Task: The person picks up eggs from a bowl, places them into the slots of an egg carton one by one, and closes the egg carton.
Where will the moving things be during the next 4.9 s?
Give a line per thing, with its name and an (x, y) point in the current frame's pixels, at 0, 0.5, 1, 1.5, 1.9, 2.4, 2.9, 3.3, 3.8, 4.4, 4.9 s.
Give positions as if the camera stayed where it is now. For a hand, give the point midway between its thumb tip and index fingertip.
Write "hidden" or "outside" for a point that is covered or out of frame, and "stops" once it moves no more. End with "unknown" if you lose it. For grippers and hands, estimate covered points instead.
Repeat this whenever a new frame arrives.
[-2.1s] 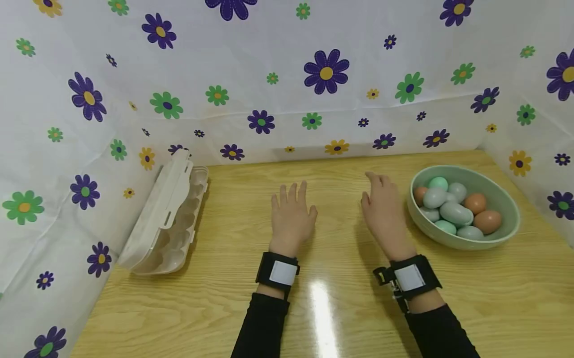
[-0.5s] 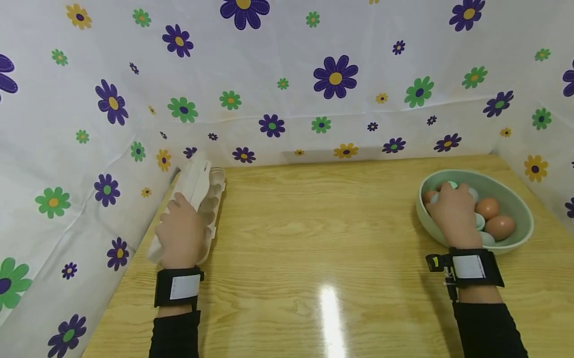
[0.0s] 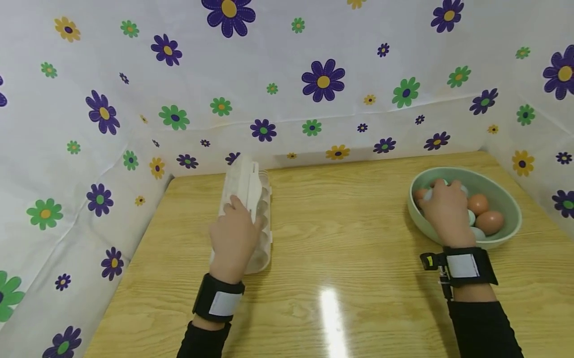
white plastic egg carton: (245, 215) (313, 218) (338, 221) (335, 226) (319, 228) (323, 232) stops
gray-blue egg: (431, 195) (432, 194) (374, 190) (369, 199) (372, 202) (374, 201) (374, 200) (375, 199) (377, 205) (373, 207) (373, 171)
left hand: (240, 205) (304, 205) (322, 208) (298, 201) (258, 230) (261, 225) (264, 196) (268, 210) (269, 205) stops
right hand: (411, 193) (410, 190) (358, 186) (351, 195) (354, 198) (356, 197) (357, 197) (358, 197) (363, 193) (356, 203) (360, 177)

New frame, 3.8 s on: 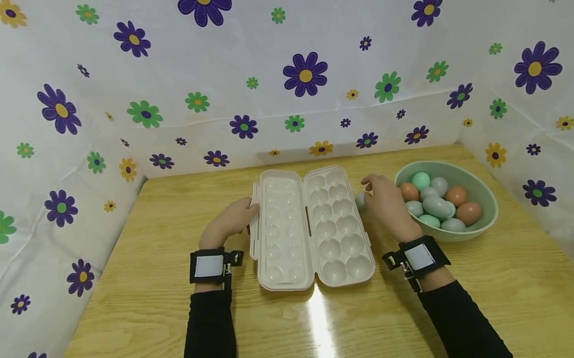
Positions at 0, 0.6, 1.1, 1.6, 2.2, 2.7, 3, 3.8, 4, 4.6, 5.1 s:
gray-blue egg: (362, 201) (358, 203) (358, 167) (313, 176) (313, 183) stops
gray-blue egg: (437, 207) (437, 207) (437, 207) (437, 207) (437, 207) (437, 207) (437, 207) (437, 207) (437, 207) (432, 203) (427, 192)
right hand: (348, 189) (341, 200) (345, 173) (301, 180) (301, 183) (300, 183) (305, 176) (398, 177) (403, 189) (408, 202) (405, 189)

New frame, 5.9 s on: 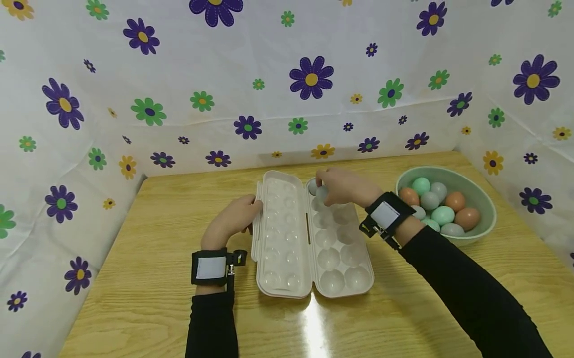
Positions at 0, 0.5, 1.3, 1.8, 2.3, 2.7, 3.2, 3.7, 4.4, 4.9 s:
mint green egg: (421, 186) (421, 186) (421, 186) (421, 186) (421, 186) (418, 186) (415, 185) (418, 179) (346, 175) (316, 212)
right hand: (313, 193) (308, 200) (306, 199) (326, 179) (392, 169) (399, 186) (399, 188) (399, 182) (333, 177) (303, 211)

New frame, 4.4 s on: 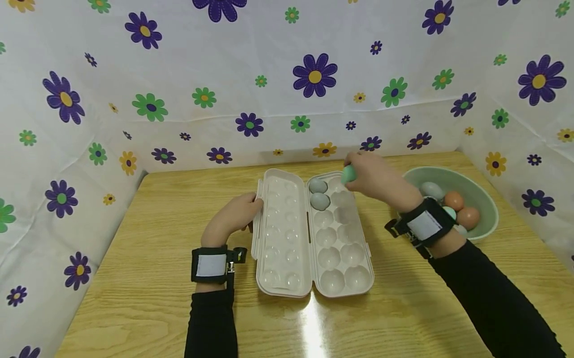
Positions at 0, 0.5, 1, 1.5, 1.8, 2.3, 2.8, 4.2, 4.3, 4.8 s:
mint green egg: (349, 174) (317, 211) (318, 218) (319, 216) (324, 217) stops
right hand: (335, 176) (304, 210) (307, 213) (307, 213) (314, 201) (372, 172) (407, 177) (408, 187) stops

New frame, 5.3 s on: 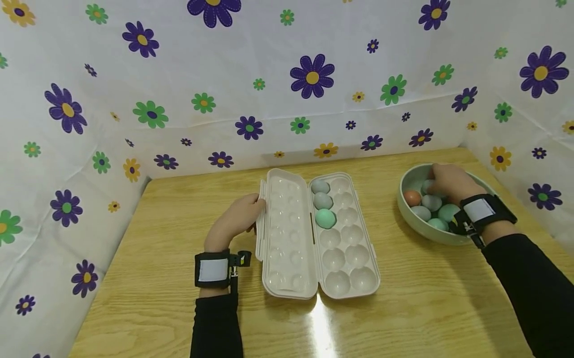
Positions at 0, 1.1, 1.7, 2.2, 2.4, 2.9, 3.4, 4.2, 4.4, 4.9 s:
gray-blue egg: (430, 187) (404, 156) (365, 164) (344, 175) (345, 176) (346, 177) (348, 178) (345, 179) (343, 182) (340, 183)
left hand: (259, 203) (259, 203) (260, 202) (260, 202) (260, 203) (257, 210) (260, 220) (258, 215) (258, 214) (260, 208)
right hand: (410, 184) (385, 158) (350, 166) (331, 178) (331, 180) (332, 180) (334, 179) (330, 183) (328, 184) (325, 181)

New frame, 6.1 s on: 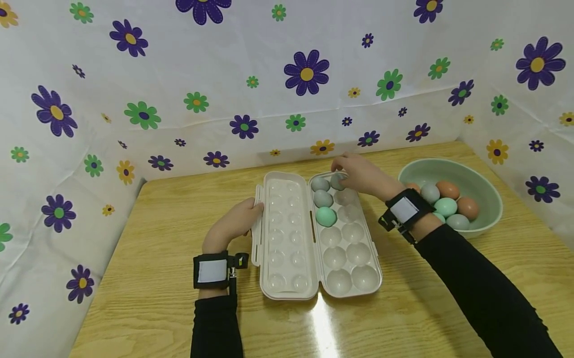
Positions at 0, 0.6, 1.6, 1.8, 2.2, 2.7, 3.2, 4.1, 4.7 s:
right hand: (324, 178) (342, 174) (391, 184) (388, 188) (386, 189) (392, 191) (393, 189) (394, 185) (395, 182)

